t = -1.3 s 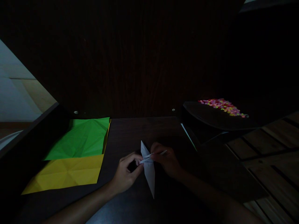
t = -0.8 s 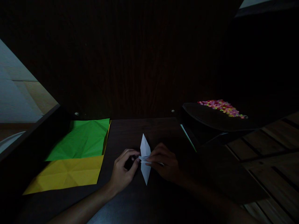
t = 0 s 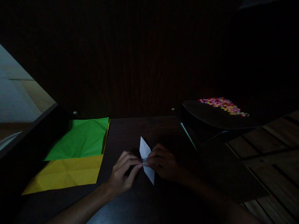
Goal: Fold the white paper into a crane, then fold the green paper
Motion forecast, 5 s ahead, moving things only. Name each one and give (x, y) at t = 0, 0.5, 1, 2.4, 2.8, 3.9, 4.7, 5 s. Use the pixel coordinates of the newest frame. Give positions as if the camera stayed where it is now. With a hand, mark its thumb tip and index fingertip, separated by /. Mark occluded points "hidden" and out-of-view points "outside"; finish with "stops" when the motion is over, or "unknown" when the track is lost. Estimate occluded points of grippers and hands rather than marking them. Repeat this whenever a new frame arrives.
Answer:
right hand: (147, 165)/(145, 166) (146, 165)/(145, 168) (145, 166)/(146, 169) (148, 158)/(148, 163) (147, 163)/(146, 167) (147, 162)/(146, 164) (149, 161)/(147, 162) (149, 161)/(147, 162)

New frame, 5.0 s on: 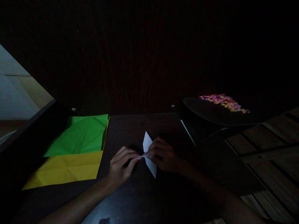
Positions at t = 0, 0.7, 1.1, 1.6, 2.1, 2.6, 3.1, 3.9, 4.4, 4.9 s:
white paper crane: (148, 155) (147, 154) (146, 156) (145, 156) (143, 155) stops
left hand: (139, 158)/(142, 158) (141, 159)/(140, 156) (142, 159)/(141, 158) (138, 158)/(141, 160) (137, 156)/(138, 155) (137, 158)/(139, 159) (136, 157)/(133, 145) (138, 152)/(135, 139) (141, 155)/(139, 148) (142, 153)/(144, 154)
right hand: (149, 156)/(146, 158) (148, 156)/(146, 158) (148, 157)/(146, 158) (147, 157)/(146, 155) (147, 155)/(145, 155) (149, 153)/(144, 155) (148, 152)/(144, 152) (150, 143)/(153, 145) (145, 151)/(148, 151) (146, 154)/(147, 155)

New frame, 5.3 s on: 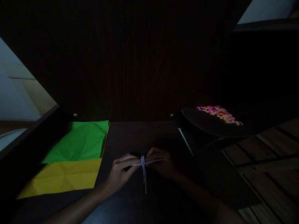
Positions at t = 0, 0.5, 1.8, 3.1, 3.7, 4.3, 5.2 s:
left hand: (139, 165)/(145, 163) (140, 164)/(144, 163) (139, 166)/(146, 157) (139, 164)/(141, 169) (127, 156)/(133, 152) (138, 162)/(142, 152) (139, 163)/(142, 170)

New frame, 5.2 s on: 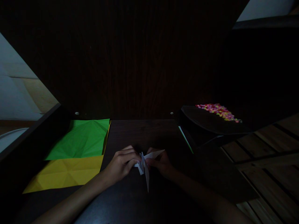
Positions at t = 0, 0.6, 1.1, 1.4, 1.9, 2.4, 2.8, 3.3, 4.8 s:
white paper crane: (143, 162) (145, 157) (146, 156) (146, 159) (145, 159) (145, 163) (146, 155) stops
left hand: (140, 159)/(143, 165) (142, 158)/(141, 148) (142, 157)/(141, 158) (143, 157)/(143, 159) (144, 160)/(143, 161) (146, 165)/(145, 165) (143, 156)/(142, 156) (142, 156)/(143, 155) (142, 156)/(141, 162)
right hand: (146, 161)/(148, 162) (148, 157)/(148, 158) (147, 156)/(149, 157) (147, 160)/(149, 160) (147, 159)/(149, 159) (145, 167)/(149, 164) (148, 154)/(149, 155) (146, 155)/(147, 160) (146, 155)/(147, 163)

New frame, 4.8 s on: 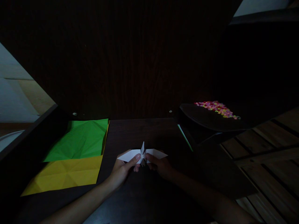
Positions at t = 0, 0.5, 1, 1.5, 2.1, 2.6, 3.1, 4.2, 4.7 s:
white paper crane: (143, 156) (143, 155) (144, 153) (142, 153) (142, 153) (143, 151) (149, 154) (147, 164) (147, 163)
left hand: (141, 155)/(141, 161) (140, 155)/(140, 157) (140, 153)/(139, 155) (139, 153)/(138, 157) (139, 152)/(138, 155) (139, 153)/(139, 157) (139, 155)/(139, 146) (147, 166)/(146, 176) (146, 165)/(144, 179)
right hand: (145, 155)/(147, 162) (146, 153)/(147, 159) (147, 152)/(148, 157) (146, 151)/(149, 159) (146, 151)/(150, 157) (148, 147)/(149, 149) (152, 147)/(154, 144) (146, 159)/(147, 156) (148, 157)/(148, 153)

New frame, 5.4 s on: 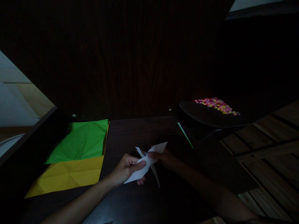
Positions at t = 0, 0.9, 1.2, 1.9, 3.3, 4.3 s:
white paper crane: (148, 161) (148, 161) (147, 161) (148, 160) (144, 148) (144, 151)
left hand: (147, 163)/(144, 176) (147, 164)/(144, 176) (147, 163)/(146, 175) (146, 160)/(143, 178) (139, 152)/(133, 154) (135, 155)/(138, 155)
right hand: (149, 155)/(150, 152) (148, 156)/(150, 152) (148, 156)/(149, 153) (148, 155)/(150, 150) (152, 146)/(151, 149) (152, 147)/(150, 151)

